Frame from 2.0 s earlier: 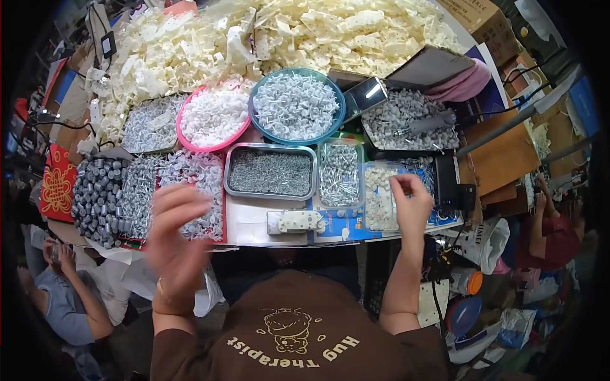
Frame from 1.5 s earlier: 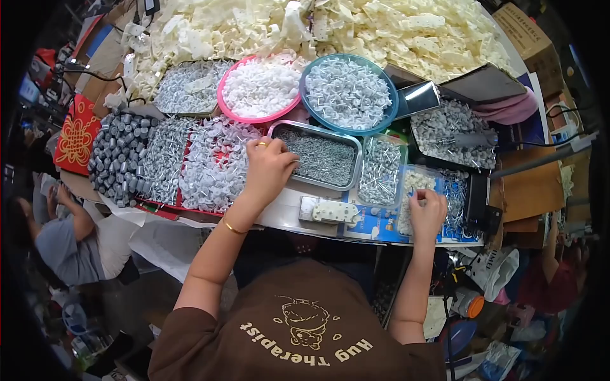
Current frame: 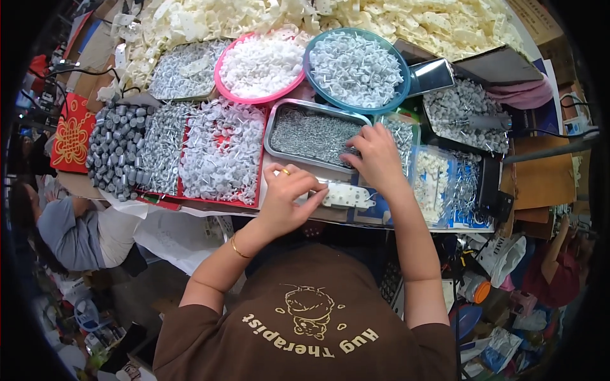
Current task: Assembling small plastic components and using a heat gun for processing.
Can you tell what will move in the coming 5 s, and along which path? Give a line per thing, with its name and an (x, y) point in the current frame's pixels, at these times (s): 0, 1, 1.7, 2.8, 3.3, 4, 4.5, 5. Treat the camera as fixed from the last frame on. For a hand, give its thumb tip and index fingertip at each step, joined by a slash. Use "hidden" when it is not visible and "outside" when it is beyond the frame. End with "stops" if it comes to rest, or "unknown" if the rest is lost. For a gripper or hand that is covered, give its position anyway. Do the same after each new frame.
gray electric screwdriver: (491, 123) (491, 123) (491, 123) (491, 123) (493, 121) (492, 162) (441, 201) (438, 201)
cream plastic gearbox assembly: (346, 196) (346, 196) (346, 196) (346, 196) (346, 196) (346, 196) (360, 201) (359, 203)
left hand: (325, 194)/(318, 194) (317, 154)/(313, 152) (312, 146)/(309, 145) (334, 213)/(344, 208) (312, 155)/(307, 152) (327, 169)/(326, 164) (358, 216)/(355, 211) (358, 211)/(360, 195)
right hand: (347, 154)/(353, 149) (354, 197)/(354, 194) (344, 148)/(347, 144) (398, 174)/(396, 166) (469, 111)/(491, 114) (486, 141)/(472, 141) (397, 189)/(400, 179) (398, 196)/(397, 184)

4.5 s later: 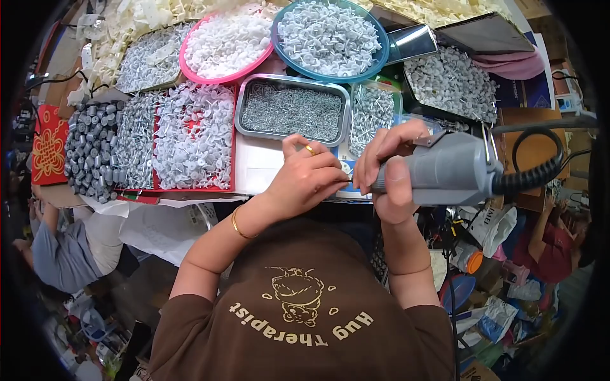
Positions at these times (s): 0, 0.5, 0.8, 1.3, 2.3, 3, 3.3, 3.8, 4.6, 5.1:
gray electric screwdriver: (434, 171) (429, 170) (408, 153) (374, 131) (327, 196) (485, 98) (490, 92) stops
cream plastic gearbox assembly: (343, 171) (342, 173) (339, 169) (326, 170) (322, 169) (334, 176) (204, 201) hidden hidden hidden
cream plastic housing base: (164, 52) (164, 52) (164, 52) (164, 52) (164, 52) (164, 52) (164, 52) (164, 52) (242, 121) (325, 172)
left hand: (341, 187)/(337, 183) (341, 182)/(342, 164) (341, 181)/(341, 158) (316, 186)/(306, 164) (319, 185)/(311, 162) (309, 186)/(310, 164) (179, 207)/(183, 185) (163, 99)/(163, 91) (219, 122)/(210, 107) (315, 172)/(311, 165)
right hand: (381, 158)/(385, 146) (382, 165)/(381, 152) (352, 146)/(363, 143) (337, 123)/(350, 123) (312, 190)/(331, 166) (491, 82)/(482, 86) (501, 96)/(493, 89) (454, 151)/(458, 154) (447, 147)/(455, 148) (464, 135)/(464, 132)

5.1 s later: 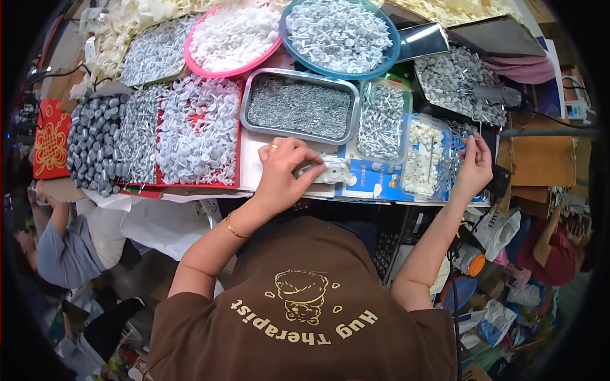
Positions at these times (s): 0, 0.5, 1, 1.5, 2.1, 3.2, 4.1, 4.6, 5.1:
cream plastic housing base: (331, 171) (335, 174) (337, 172) (336, 171) (334, 175) (311, 173) stops
thin bent metal rod: (469, 139) (389, 148) (364, 170) (343, 178) (328, 190) stops
small gear on metal axle: hidden hidden hidden hidden hidden hidden hidden (371, 42) (362, 59)
left hand: (320, 170)/(316, 164) (326, 167)/(323, 165) (326, 165)/(325, 164) (325, 166)/(322, 165) (326, 167)/(324, 164) (330, 167)/(329, 156) (327, 172)/(324, 168) (327, 174)/(326, 167) (209, 50)/(201, 49)
right hand: (472, 137)/(472, 135) (391, 152)/(390, 144) (378, 158)/(377, 166) (348, 182)/(353, 179) (382, 135)/(392, 135) (337, 164)/(341, 161) (344, 168)/(343, 165) (370, 43)/(380, 38) (365, 63)/(371, 67)

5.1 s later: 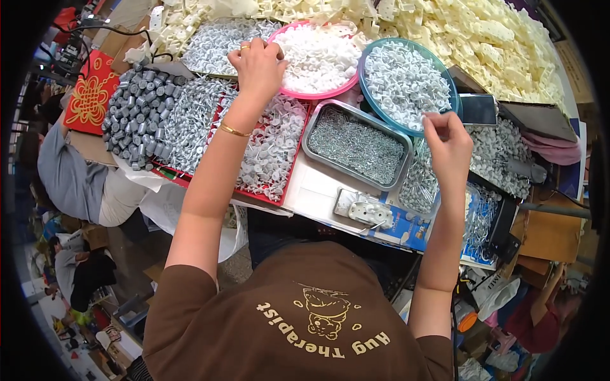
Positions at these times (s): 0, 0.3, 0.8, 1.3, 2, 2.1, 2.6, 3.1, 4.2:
small gear on metal axle: (425, 116) (406, 144) (400, 165) (369, 170) (358, 187) (357, 188) hidden hidden hidden
small white plastic gear: hidden hidden hidden (360, 170) (351, 184) (351, 184) hidden hidden (362, 153)
left hand: (283, 60)/(275, 57) (292, 62)/(286, 58) (294, 57)/(289, 55) (352, 178)/(354, 165) (351, 194)/(350, 178) (352, 196)/(350, 180) (363, 206)/(364, 199) (363, 201)/(364, 194) (354, 152)/(356, 147)
right hand: (427, 121)/(430, 126) (412, 150)/(416, 144) (402, 172)/(403, 165) (375, 166)/(374, 166) (368, 183)/(370, 183) (365, 183)/(367, 182) (362, 150)/(365, 144) (378, 158)/(379, 148) (376, 163)/(372, 155)

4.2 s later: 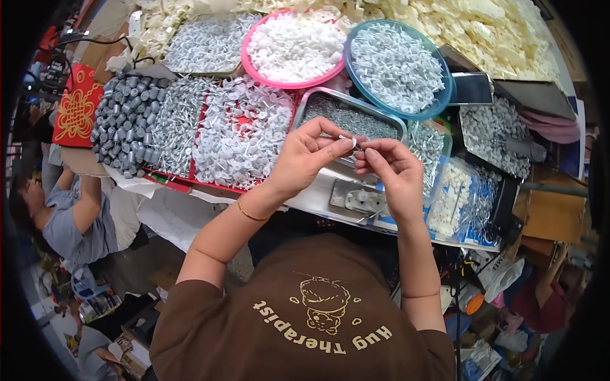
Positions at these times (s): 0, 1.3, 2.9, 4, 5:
cream perforated housing cover: hidden hidden hidden (439, 6) (445, 127)
small white plastic gear: (354, 143) (354, 190) hidden hidden hidden
left hand: (345, 142)/(346, 137) (341, 196)/(340, 193) (343, 200)/(351, 197) (192, 111)/(185, 107) (367, 204)/(369, 180)
right hand: (369, 151)/(364, 144) (371, 208)/(368, 194) (367, 217)/(375, 214) (434, 18)/(445, 17) (454, 120)/(437, 121)

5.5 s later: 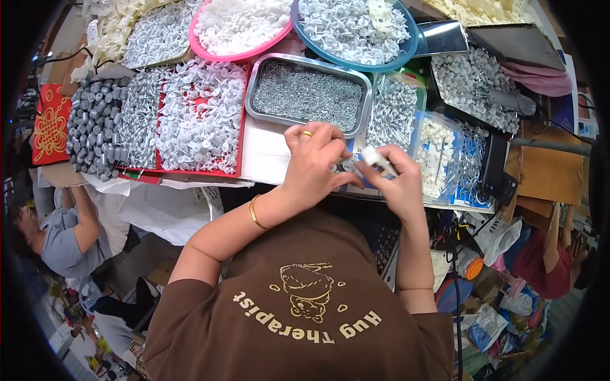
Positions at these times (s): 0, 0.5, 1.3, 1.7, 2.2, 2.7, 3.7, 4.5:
cream perforated housing cover: (378, 162) (357, 193) (385, 166) (333, 163) (338, 166) stops
left hand: (359, 183)/(345, 156) (345, 175)/(344, 163) (324, 177)/(320, 152) (310, 171)/(305, 165) (324, 183)/(324, 151) (323, 183)/(325, 157) stops
right hand: (362, 166)/(370, 161) (357, 184)/(353, 169) (386, 176)/(394, 157) (336, 176)/(340, 151) (349, 179)/(352, 149) (350, 179)/(351, 153) (351, 177)/(351, 152) (337, 198)/(346, 184)

